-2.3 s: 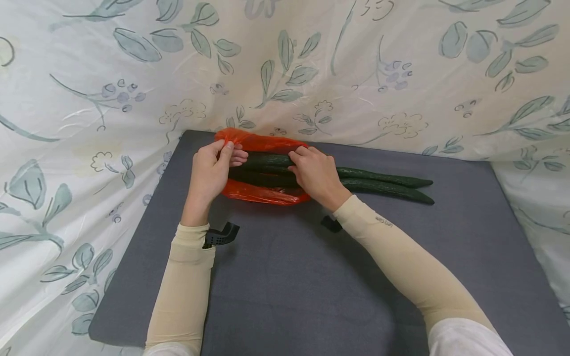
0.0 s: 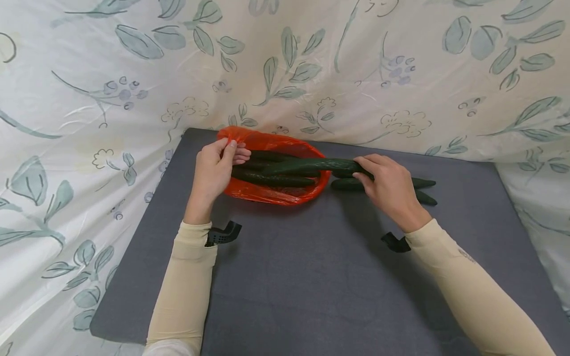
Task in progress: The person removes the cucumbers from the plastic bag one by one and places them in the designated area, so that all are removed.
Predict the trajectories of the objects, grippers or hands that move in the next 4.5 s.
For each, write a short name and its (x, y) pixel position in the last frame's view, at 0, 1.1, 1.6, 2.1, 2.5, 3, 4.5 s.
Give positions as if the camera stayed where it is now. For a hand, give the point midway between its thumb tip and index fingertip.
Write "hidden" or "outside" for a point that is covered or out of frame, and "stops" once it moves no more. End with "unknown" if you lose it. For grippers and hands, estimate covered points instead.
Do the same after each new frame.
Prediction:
dark green cucumber: (321, 165) (349, 169) (363, 167) (382, 174) (384, 182) (383, 188) (378, 198)
right hand: (357, 168) (390, 175) (411, 179) (428, 186) (432, 193) (426, 202) (417, 209)

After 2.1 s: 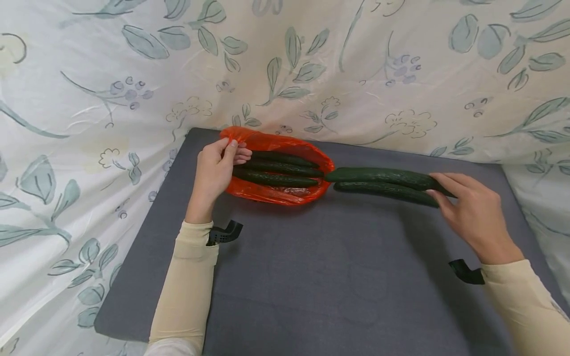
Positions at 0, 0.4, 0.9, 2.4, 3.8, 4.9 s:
dark green cucumber: (390, 177) (392, 184) (390, 190) (384, 199) (391, 202) (391, 202)
right hand: (434, 186) (437, 193) (431, 201) (422, 209) (415, 196) (362, 168)

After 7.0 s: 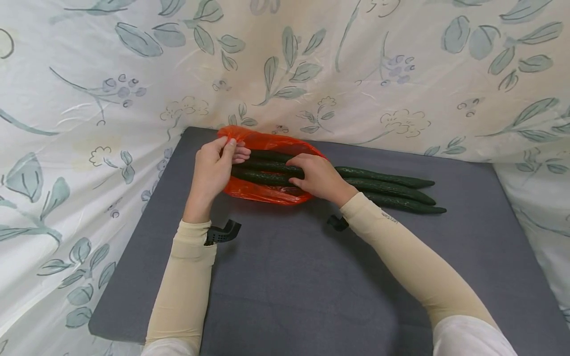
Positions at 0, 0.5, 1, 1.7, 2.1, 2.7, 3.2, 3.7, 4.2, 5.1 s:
dark green cucumber: (269, 178) (269, 178) (268, 179) (268, 180) (268, 180) (264, 172) (268, 166) (270, 166) (280, 166) (299, 170)
right hand: (289, 174) (287, 177) (288, 179) (290, 183) (291, 183) (286, 174) (291, 168) (301, 167) (310, 167) (333, 172)

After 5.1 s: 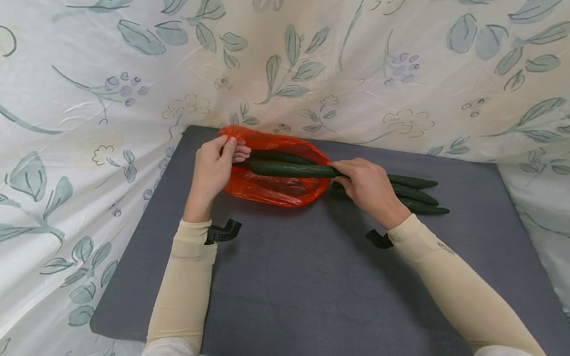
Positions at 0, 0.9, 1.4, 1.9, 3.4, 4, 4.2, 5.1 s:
dark green cucumber: (301, 170) (327, 175) (345, 182) (364, 187) (368, 211) (374, 211) stops
right hand: (335, 172) (369, 179) (390, 188) (413, 194) (417, 218) (415, 221) (414, 223) (413, 216)

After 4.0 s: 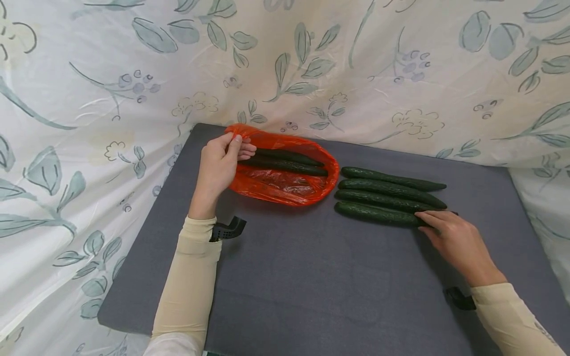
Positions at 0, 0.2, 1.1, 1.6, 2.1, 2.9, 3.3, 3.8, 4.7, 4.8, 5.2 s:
dark green cucumber: (384, 215) (384, 215) (420, 222) stops
right hand: (422, 224) (422, 226) (420, 218) (410, 196) (384, 178) (340, 163) (326, 161) (312, 161) (304, 166) stops

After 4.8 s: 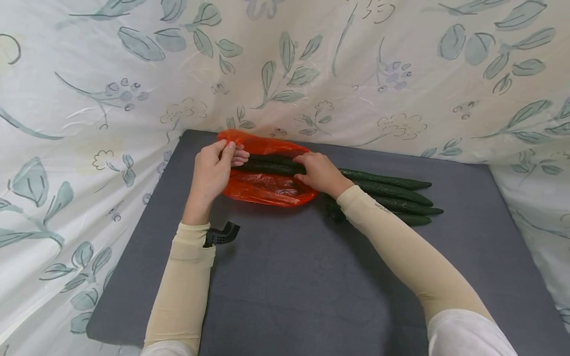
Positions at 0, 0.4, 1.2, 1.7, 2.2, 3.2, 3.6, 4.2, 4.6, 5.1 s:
dark green cucumber: (274, 168) (274, 168) (275, 168) (274, 165) (273, 161) (280, 165) (288, 165) (303, 168) (313, 170) (326, 174)
right hand: (294, 169) (294, 172) (296, 176) (295, 172) (290, 164) (312, 165) (322, 167) (338, 171) (349, 174) (363, 179)

